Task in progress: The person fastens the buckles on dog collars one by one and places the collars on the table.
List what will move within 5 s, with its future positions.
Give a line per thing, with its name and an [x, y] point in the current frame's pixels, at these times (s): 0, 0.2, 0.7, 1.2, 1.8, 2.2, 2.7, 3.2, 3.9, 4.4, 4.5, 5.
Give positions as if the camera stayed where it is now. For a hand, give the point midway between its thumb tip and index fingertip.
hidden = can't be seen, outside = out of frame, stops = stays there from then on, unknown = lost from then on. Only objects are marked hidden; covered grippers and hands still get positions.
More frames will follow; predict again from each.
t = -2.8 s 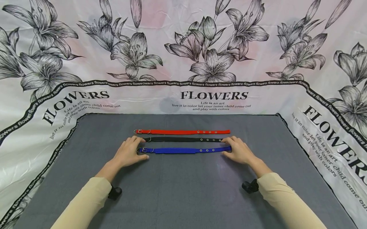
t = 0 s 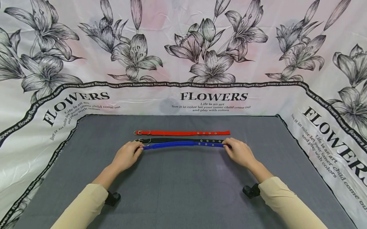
blue dog collar: [183, 144] [183, 143] [183, 142] [184, 146] [183, 157] [184, 159] [184, 162] [185, 167] [185, 171] stops
left hand: [147, 148] [146, 146] [150, 139] [153, 135] [154, 132] [159, 130] [165, 130] [170, 132] [178, 136] [181, 138] stops
right hand: [225, 146] [225, 144] [221, 138] [218, 134] [216, 132] [214, 128] [208, 129] [202, 135] [190, 142] [188, 143] stops

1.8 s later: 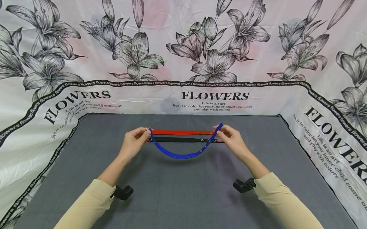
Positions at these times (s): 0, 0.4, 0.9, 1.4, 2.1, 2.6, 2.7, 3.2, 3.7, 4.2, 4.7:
blue dog collar: [184, 156] [184, 158] [185, 162] [186, 166] [185, 171] stops
left hand: [155, 131] [160, 129] [166, 129] [171, 131] [179, 135] [182, 138] [183, 138] [184, 140] [181, 136] stops
right hand: [218, 131] [215, 127] [209, 128] [203, 134] [191, 141] stops

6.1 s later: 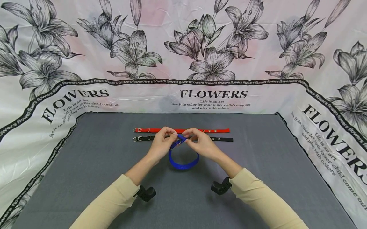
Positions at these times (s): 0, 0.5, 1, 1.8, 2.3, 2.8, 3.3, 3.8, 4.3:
left hand: [180, 133] [182, 135] [184, 142] [184, 137] [186, 138] [184, 138] [185, 139] [184, 139] [178, 134]

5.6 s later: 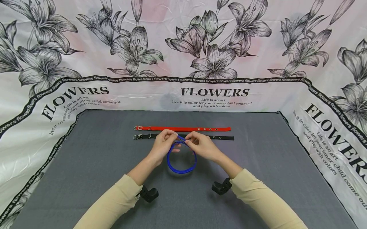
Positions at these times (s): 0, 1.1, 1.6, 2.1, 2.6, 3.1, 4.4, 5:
left hand: [181, 134] [182, 134] [180, 132] [178, 131] [182, 133] [181, 132] [183, 136] [185, 140]

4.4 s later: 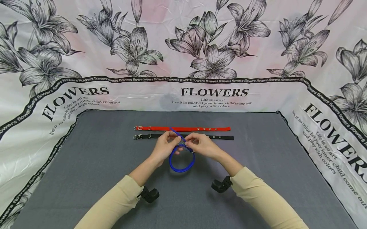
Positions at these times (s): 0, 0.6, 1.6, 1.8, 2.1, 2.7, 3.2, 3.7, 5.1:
left hand: [183, 136] [185, 140] [184, 140] [185, 140] [186, 141] [186, 143] [184, 139] stops

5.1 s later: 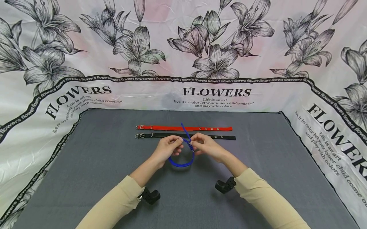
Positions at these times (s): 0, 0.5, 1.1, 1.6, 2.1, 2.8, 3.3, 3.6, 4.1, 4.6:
right hand: [193, 142] [193, 133] [194, 138] [197, 143] [196, 147] [196, 140] [194, 144] [195, 143] [194, 147] [191, 147]

